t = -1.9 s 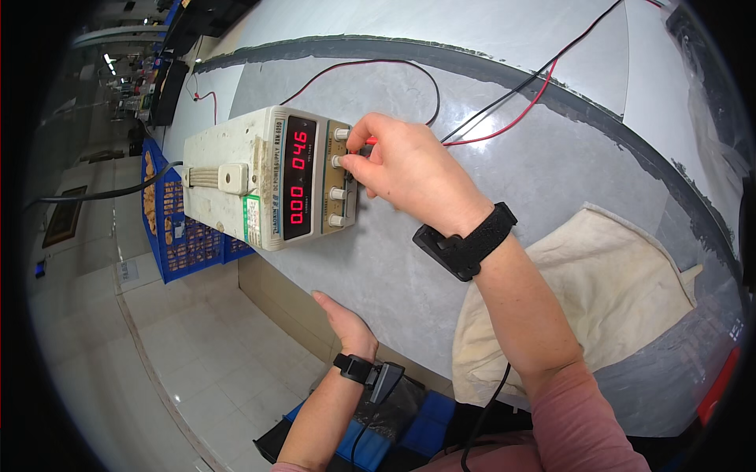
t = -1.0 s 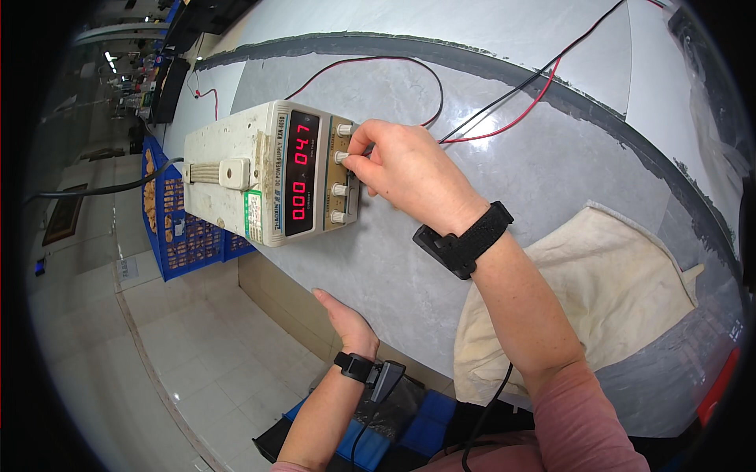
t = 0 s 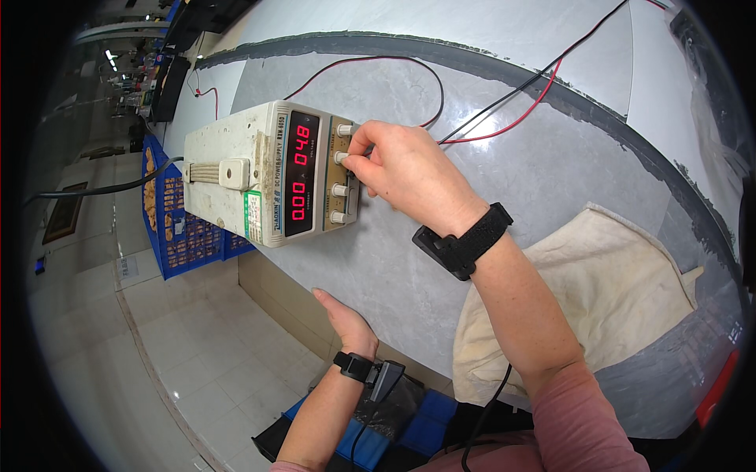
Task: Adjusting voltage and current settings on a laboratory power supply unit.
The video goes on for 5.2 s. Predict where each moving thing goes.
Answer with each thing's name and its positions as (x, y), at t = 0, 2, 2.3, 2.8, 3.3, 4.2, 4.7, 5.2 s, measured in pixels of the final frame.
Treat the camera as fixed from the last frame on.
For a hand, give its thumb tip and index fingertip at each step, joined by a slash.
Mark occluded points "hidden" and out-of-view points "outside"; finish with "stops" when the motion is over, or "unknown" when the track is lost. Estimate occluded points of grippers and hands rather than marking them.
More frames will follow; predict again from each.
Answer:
right hand: (354, 158)/(363, 159) (353, 131)/(361, 131) (353, 130)/(361, 132) (353, 130)/(361, 134) (353, 129)/(360, 131) (352, 131)/(360, 129) (357, 123)/(367, 122) (360, 120)/(365, 122)

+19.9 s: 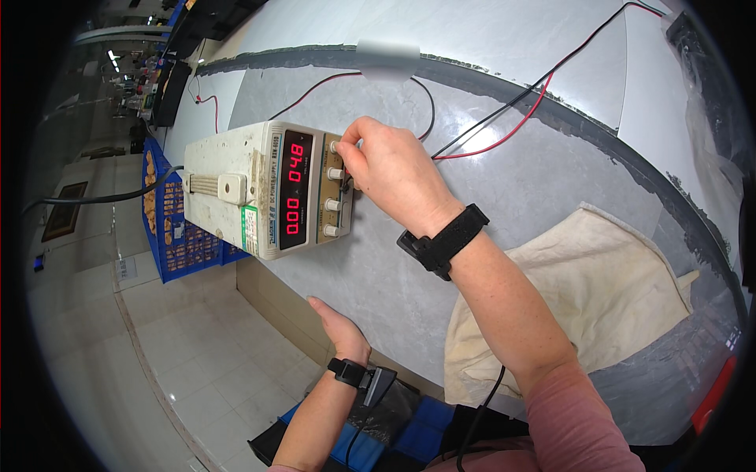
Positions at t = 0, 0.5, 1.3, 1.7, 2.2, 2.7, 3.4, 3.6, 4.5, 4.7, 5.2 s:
white ribbed voltage knob: (335, 146) (344, 173) (357, 151) (354, 152) (359, 146) (364, 142) (368, 136) (368, 137) (341, 147) stops
left hand: (308, 298)/(320, 304) (318, 298)/(327, 296) (329, 286)/(342, 282) (326, 289)/(343, 284) (330, 290)/(354, 287) (336, 287)/(359, 285) (330, 286)/(353, 284) (331, 287)/(355, 283) (315, 297)/(327, 296) (313, 298)/(323, 299) unknown
right hand: (344, 146)/(356, 152) (349, 151)/(358, 149) (354, 152)/(366, 145) (354, 154)/(365, 150) (363, 148)/(370, 144) (367, 143)/(373, 142) (371, 136)/(378, 135) (371, 136)/(377, 134) (349, 147)/(357, 143) stops

